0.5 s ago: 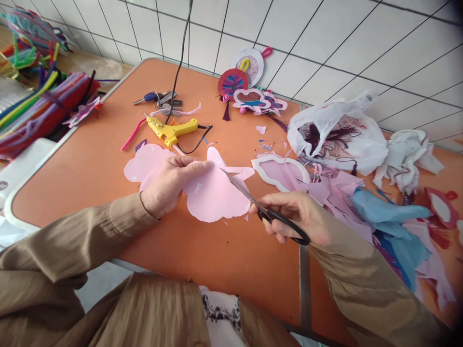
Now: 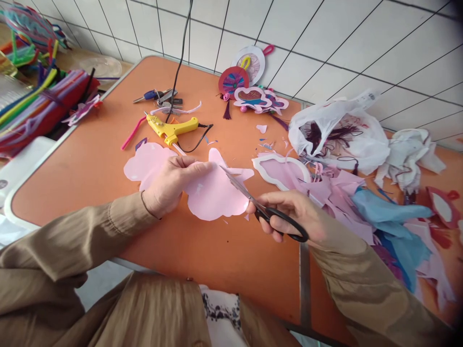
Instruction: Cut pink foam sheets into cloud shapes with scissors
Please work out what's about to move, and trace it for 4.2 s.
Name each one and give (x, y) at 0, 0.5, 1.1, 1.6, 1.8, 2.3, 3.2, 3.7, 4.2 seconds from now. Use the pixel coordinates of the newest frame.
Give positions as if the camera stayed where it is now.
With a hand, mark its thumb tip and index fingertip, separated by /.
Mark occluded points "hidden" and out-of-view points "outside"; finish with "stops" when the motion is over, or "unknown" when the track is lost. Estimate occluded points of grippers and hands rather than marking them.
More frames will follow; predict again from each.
black-handled scissors: (262, 208) (261, 209) (266, 210) (269, 212) (268, 215) (266, 215) (266, 212) (266, 219) (285, 225)
pink foam cloud with white border: (217, 189) (217, 188) (218, 185) (216, 188) (215, 189) (216, 191) (216, 191) (215, 191) (202, 200)
left hand: (219, 163)/(202, 181) (216, 162)/(199, 180) (213, 162)/(198, 178) (214, 161)/(197, 181) (214, 161)/(197, 180) (216, 168)/(200, 182) (216, 168)/(202, 181) (216, 169)/(199, 182) (220, 178)/(202, 186)
right hand: (260, 222)/(248, 218) (260, 218)/(245, 217) (262, 223)/(250, 218) (264, 229)/(255, 220) (263, 234)/(255, 221) (259, 232)/(260, 227) (258, 228)/(250, 220) (263, 244)/(256, 229) (283, 243)/(267, 229)

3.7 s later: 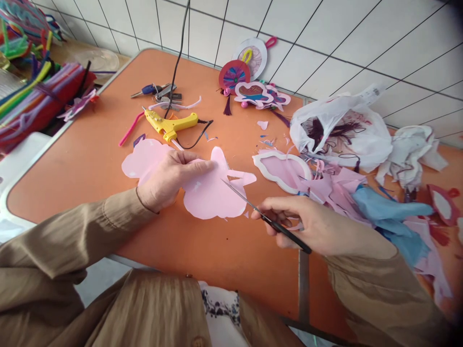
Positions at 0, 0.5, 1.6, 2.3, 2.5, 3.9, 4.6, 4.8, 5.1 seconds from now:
black-handled scissors: (265, 217) (285, 223) (254, 240) (258, 245) (259, 245) (245, 246) (241, 245) stops
pink foam cloud with white border: (214, 189) (201, 197) (189, 213) (186, 209) (185, 205) (184, 231) (182, 235) stops
left hand: (216, 166)/(198, 179) (220, 176)/(201, 183) (211, 192)/(200, 189) (207, 194)/(198, 188) (207, 191)/(197, 188) (214, 220)/(197, 212) (217, 226)/(197, 217) (216, 224)/(197, 218) (216, 230)/(197, 217)
right hand: (262, 242)/(256, 227) (283, 241)/(267, 226) (255, 260)/(247, 243) (271, 265)/(247, 244) (277, 264)/(248, 250) (252, 255)/(229, 252) (245, 257)/(226, 248) stops

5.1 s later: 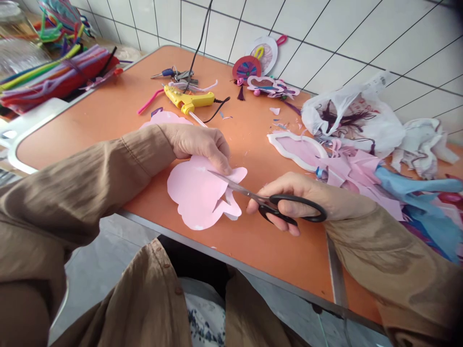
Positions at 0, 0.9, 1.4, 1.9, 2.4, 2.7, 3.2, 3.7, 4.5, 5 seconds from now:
black-handled scissors: (266, 201) (266, 204) (264, 207) (261, 203) (273, 211) (307, 200) (275, 208) (267, 205) (266, 208) (282, 191)
pink foam cloud with white border: (200, 192) (201, 188) (205, 187) (206, 186) (205, 187) (202, 191) (202, 205) (202, 206) (202, 203) (210, 180)
left hand: (240, 181)/(217, 173) (233, 174)/(216, 171) (237, 172)/(219, 167) (237, 173)/(220, 166) (239, 178)/(220, 169) (241, 183)/(219, 175) (242, 199)/(221, 187) (241, 199)/(222, 189) (238, 195)/(224, 187) (242, 159)/(220, 160)
right hand: (273, 207)/(245, 214) (278, 221)/(249, 214) (260, 236)/(256, 220) (256, 224)/(254, 220) (276, 242)/(261, 225) (321, 227)/(281, 220) (284, 231)/(262, 223) (279, 216)/(257, 219) (269, 229)/(253, 219) (283, 219)/(266, 205)

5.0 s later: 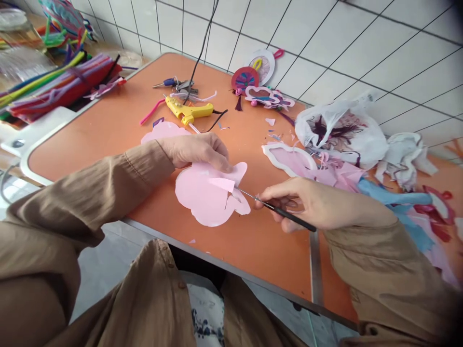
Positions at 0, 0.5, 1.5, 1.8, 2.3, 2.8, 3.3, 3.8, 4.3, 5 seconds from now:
black-handled scissors: (269, 205) (255, 199) (236, 190) (237, 184) (230, 183) (233, 182) (238, 181) stops
pink foam cloud with white border: (208, 192) (218, 161) (234, 141) (234, 138) (230, 140) (232, 142) (257, 157) (251, 158) (271, 134) (263, 141)
left hand: (236, 174)/(216, 174) (227, 138)/(214, 148) (235, 141)/(231, 144) (241, 135)/(230, 147) (229, 118)/(222, 133) (230, 118)/(219, 136) (249, 170)/(250, 167) (234, 178)/(246, 186) unknown

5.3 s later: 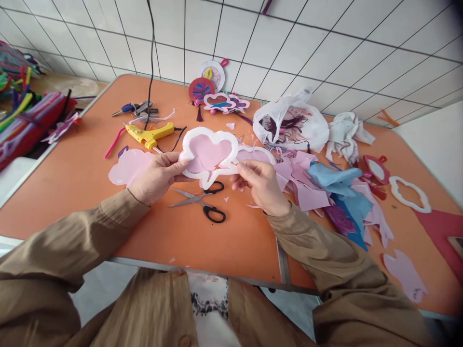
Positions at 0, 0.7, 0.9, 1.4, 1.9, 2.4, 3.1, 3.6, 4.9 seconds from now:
pink foam cloud with white border: (209, 156) (208, 155) (208, 155) (209, 153) (210, 151) (208, 153) (206, 153) (209, 154) (200, 174)
left hand: (195, 159)/(197, 162) (196, 157)/(196, 162) (196, 157)/(195, 162) (197, 164)/(196, 164) (194, 164)/(197, 162) (204, 178)/(207, 176) (202, 172)/(200, 174) (206, 176)/(203, 177) (192, 158)/(193, 165)
right hand: (233, 162)/(233, 176) (227, 169)/(231, 177) (227, 169)/(231, 176) (228, 168)/(233, 176) (228, 167)/(233, 175) (225, 169)/(233, 177) (225, 171)/(230, 180) (224, 173)/(226, 176) (218, 184)/(223, 190)

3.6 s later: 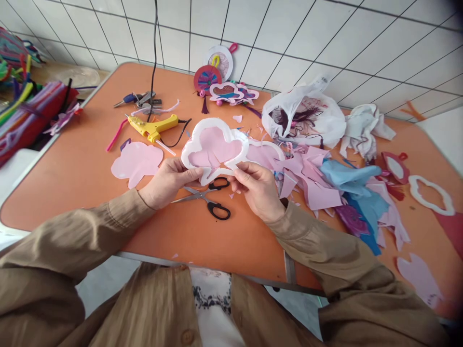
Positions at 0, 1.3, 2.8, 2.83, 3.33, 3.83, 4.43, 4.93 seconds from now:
pink foam cloud with white border: (215, 148) (205, 170) (207, 181) (207, 181) (207, 181) (207, 180) (206, 185) (206, 187)
left hand: (211, 171)/(207, 173) (197, 152)/(198, 159) (204, 160)/(207, 154) (204, 161)/(206, 154) (204, 161)/(204, 155) (203, 161)/(207, 166) (209, 160)/(213, 170) (209, 164)/(210, 178)
right hand: (231, 168)/(232, 172) (223, 180)/(229, 187) (228, 168)/(225, 173) (228, 169)/(225, 173) (229, 170)/(224, 172) (230, 169)/(224, 172) (226, 170)/(223, 173) (226, 172)/(222, 174)

